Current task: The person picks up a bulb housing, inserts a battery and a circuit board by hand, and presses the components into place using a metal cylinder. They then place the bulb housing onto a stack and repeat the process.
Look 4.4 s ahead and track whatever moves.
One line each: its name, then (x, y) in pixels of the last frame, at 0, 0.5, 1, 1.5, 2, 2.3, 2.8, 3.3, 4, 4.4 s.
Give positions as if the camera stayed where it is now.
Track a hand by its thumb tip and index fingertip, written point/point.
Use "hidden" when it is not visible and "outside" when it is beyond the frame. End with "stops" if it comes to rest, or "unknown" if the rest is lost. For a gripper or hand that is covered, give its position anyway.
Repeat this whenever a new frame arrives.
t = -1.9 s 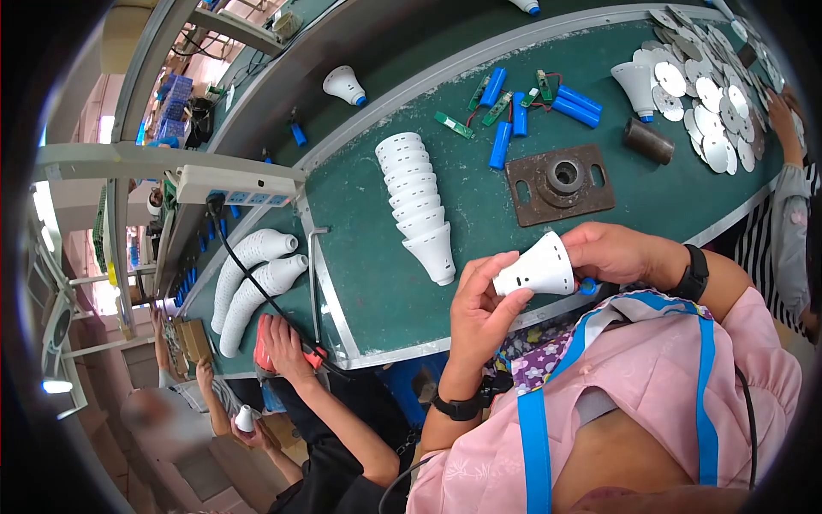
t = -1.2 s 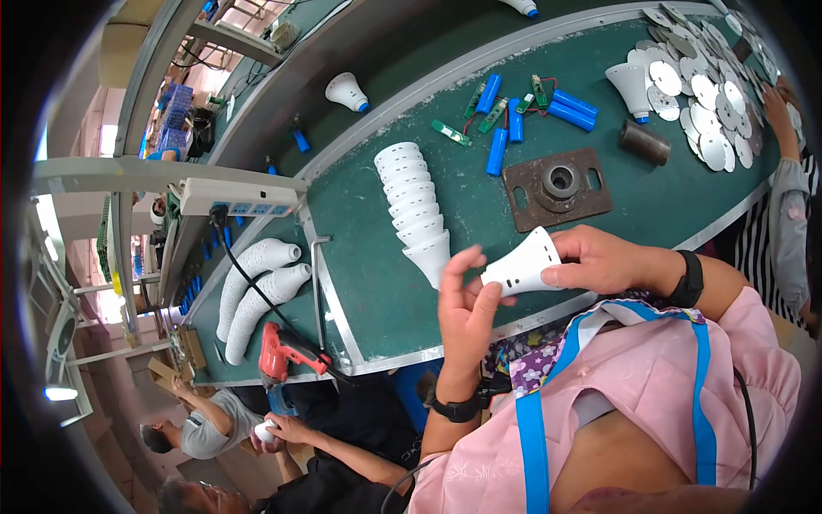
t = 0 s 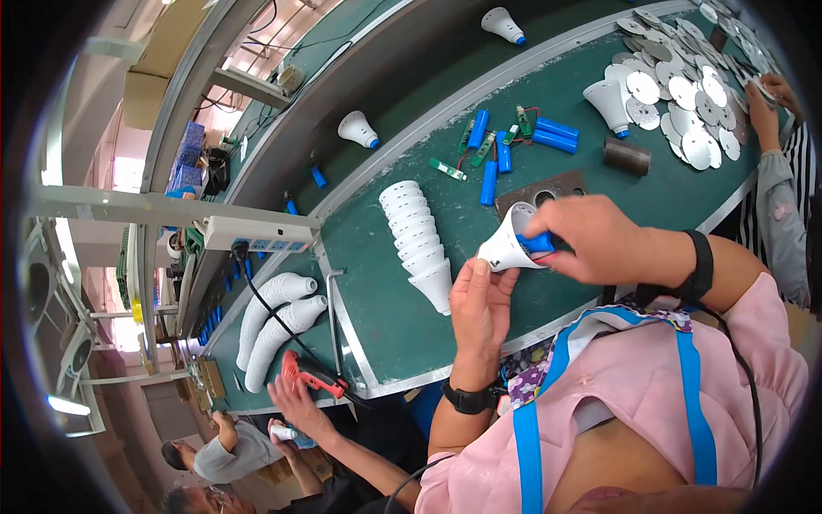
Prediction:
white bulb housing: (510, 240) (530, 200) (538, 219) (534, 218) (543, 202) (544, 202) (544, 200) (545, 206) (548, 196) (581, 146)
dark metal cylinder: (625, 157) (625, 157) (625, 157) (625, 157) (622, 156) (619, 156) (561, 177) (543, 171) (609, 172) (610, 173)
blue battery with circuit board: (536, 242) (542, 202) (542, 217) (543, 211) (544, 205) (543, 206) (545, 206) (546, 207) (548, 198) hidden
left hand: (478, 262)/(487, 246) (523, 209)/(518, 184) (552, 219)/(541, 196) (537, 205)/(533, 179) (537, 196)/(535, 174) (538, 196)/(536, 173) (534, 191)/(532, 170) (514, 190)/(534, 173) (493, 204)/(470, 186) (476, 205)/(465, 203)
right hand: (542, 257)/(538, 240) (559, 201)/(553, 190) (560, 195)/(555, 185) (549, 198)/(549, 188) (575, 162)/(552, 124) (624, 172)/(615, 133) (583, 183)/(532, 151) (565, 179)/(528, 149) (612, 189)/(601, 146) (579, 159)/(577, 91)

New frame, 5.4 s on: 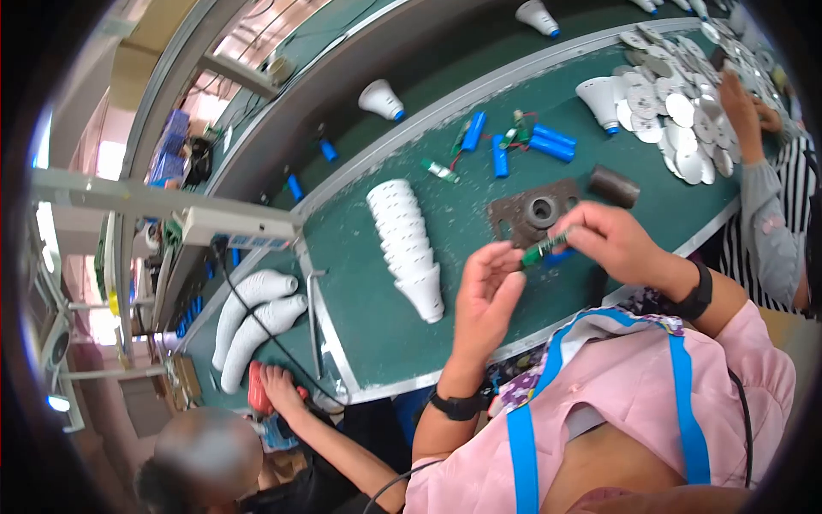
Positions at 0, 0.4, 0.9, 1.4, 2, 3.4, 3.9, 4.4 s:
white bulb housing: (421, 293) (422, 293) (486, 310) (517, 293) (525, 293) (504, 244) (539, 211) (536, 216)
blue battery with circuit board: (555, 256) (587, 282) (582, 291) (578, 300) (573, 300) (534, 228) (562, 214) (544, 207)
left hand: (517, 274)/(516, 254) (438, 299)/(406, 292) (480, 337)/(449, 309) (515, 318)/(493, 285) (519, 319)/(501, 283) (472, 268)/(481, 252) (523, 236)/(517, 205) (546, 223)/(536, 196)
right hand: (570, 230)/(564, 236) (545, 259)/(544, 267) (520, 297)/(520, 302) (531, 289)/(529, 301) (538, 284)/(537, 303) (567, 260)/(558, 243) (570, 224)/(567, 202) (565, 200)/(556, 182)

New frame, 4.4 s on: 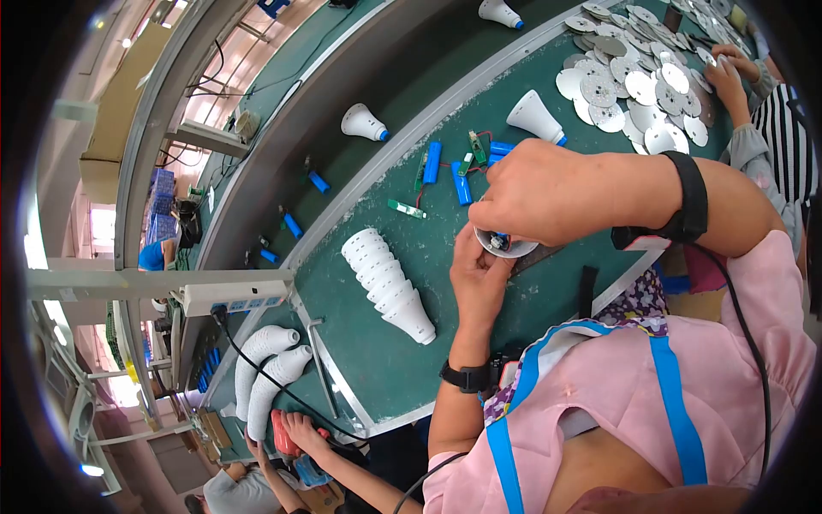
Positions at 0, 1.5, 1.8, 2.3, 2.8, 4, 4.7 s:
white bulb housing: (503, 239) (488, 231) (504, 231) (505, 230) (506, 232) (506, 226) (588, 120)
dark metal cylinder: hidden hidden hidden (565, 189) (503, 215) (572, 202) (581, 204)
blue battery with circuit board: (433, 162) (433, 162) (433, 162) (433, 162) (433, 162) (433, 162) (433, 207)
left hand: (513, 247)/(498, 222) (492, 237)/(492, 212) (494, 237)/(491, 210) (496, 239)/(492, 209) (478, 235)/(491, 206) (425, 207)/(392, 197) (417, 232)/(411, 219)
right hand: (521, 227)/(507, 212) (513, 239)/(490, 224) (544, 225)/(522, 198) (563, 207)/(535, 151) (526, 228)/(477, 204) (577, 218)/(560, 171) (587, 118)/(593, 95)

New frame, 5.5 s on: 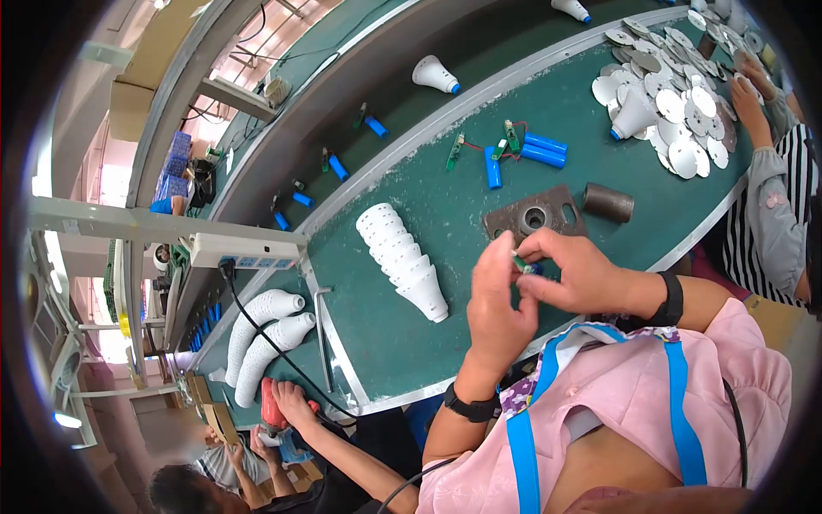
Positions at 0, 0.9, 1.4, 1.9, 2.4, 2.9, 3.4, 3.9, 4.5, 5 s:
white bulb housing: (424, 294) (462, 333) (527, 302) (529, 300) (518, 298) (507, 282) (495, 267) (504, 256) (510, 269) (522, 255)
blue battery with circuit board: (533, 269) (542, 314) (582, 307) (578, 305) (566, 286) (552, 267) (539, 248) (531, 252) (528, 278) (528, 260)
left hand: (520, 280)/(508, 241) (469, 353)/(438, 333) (524, 327)/(507, 293) (524, 325)/(510, 291) (506, 315)/(494, 286) (476, 298)/(476, 279) (462, 294)/(467, 272) (476, 284)/(487, 274) (487, 290)/(492, 266) (499, 268)/(504, 240)
right hand: (528, 275)/(525, 255) (506, 280)/(508, 296) (535, 301)/(532, 310) (539, 295)/(536, 309) (541, 305)/(524, 301) (535, 309)/(522, 293) (547, 272)/(547, 262) (544, 265)/(538, 247) (552, 289)/(548, 272) (549, 260)/(542, 249)

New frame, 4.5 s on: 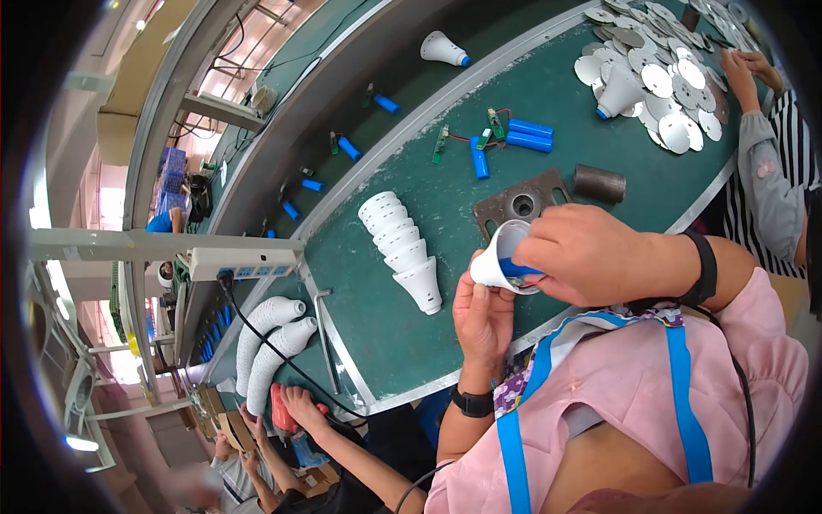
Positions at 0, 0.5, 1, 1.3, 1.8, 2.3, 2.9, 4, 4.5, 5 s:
white bulb housing: (502, 258) (512, 244) (513, 217) (506, 224) (515, 222) (521, 203) (522, 205) (522, 199) (563, 142) (614, 118)
dark metal cylinder: (598, 184) (598, 184) hidden hidden hidden (590, 165) (525, 177) (591, 180) (599, 177) (599, 177)
blue battery with circuit board: (518, 267) (516, 250) (518, 214) (520, 216) (524, 218) (522, 206) (523, 215) (523, 201) hidden hidden
blue battery with circuit board: (479, 157) (479, 157) (479, 157) (479, 157) (479, 157) (479, 157) (479, 157) (479, 157) (471, 161) (482, 212)
left hand: (478, 282)/(482, 257) (488, 259)/(492, 230) (528, 219)/(512, 195) (528, 221)/(509, 205) (514, 199)/(510, 177) (517, 202)/(511, 176) (500, 199)/(511, 175) (452, 159)/(431, 150) (475, 170)/(465, 161) (486, 212)/(482, 177)
right hand: (542, 277)/(535, 259) (537, 247)/(529, 236) (544, 195)/(530, 180) (542, 202)/(526, 188) (548, 205)/(526, 189) (591, 188)/(570, 132) (548, 185)/(503, 161) (595, 201)/(575, 147) (573, 108)/(553, 105) (606, 131)/(609, 101)

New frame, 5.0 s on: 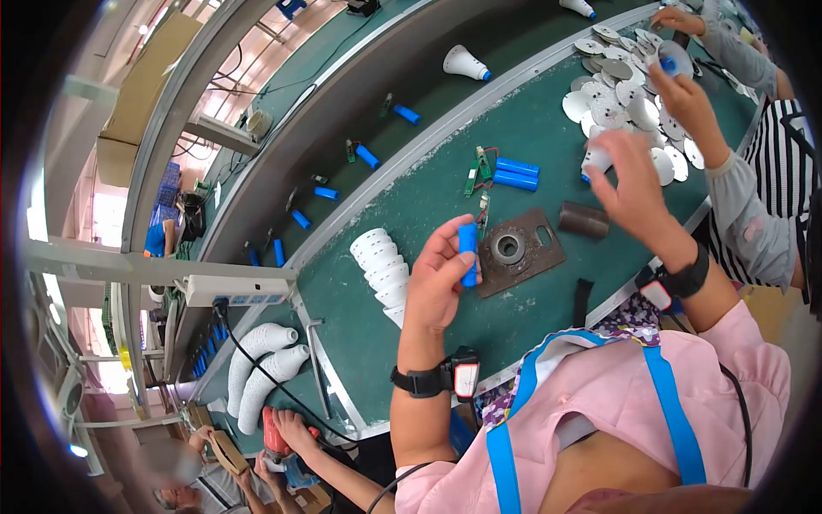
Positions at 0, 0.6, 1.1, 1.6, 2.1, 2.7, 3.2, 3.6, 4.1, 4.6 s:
white bulb housing: (397, 316) (397, 316) (404, 324) (492, 340) (498, 333) (484, 321) (480, 287) (480, 279) (500, 267) (509, 241)
blue battery with circuit board: (467, 254) (536, 337) (543, 336) (550, 335) (557, 335) (537, 317) (517, 298) (498, 281) (499, 271) (513, 248)
left hand: (471, 255)/(468, 220) (475, 312)/(467, 297) (421, 337)/(388, 331) (484, 361)/(468, 334) (491, 356)/(476, 324) (458, 339)/(454, 318) (448, 312)/(451, 296) (449, 305)/(461, 296) (467, 290)/(479, 278) (511, 264)/(499, 234)
right hand: (589, 174)/(593, 144) (504, 303)/(505, 310) (505, 313)/(507, 314) (508, 340)/(507, 339) (517, 329)/(512, 341) (510, 339)/(488, 325) (532, 275)/(534, 266) (531, 292)/(520, 287) (531, 275)/(519, 268) (529, 251)/(519, 234)

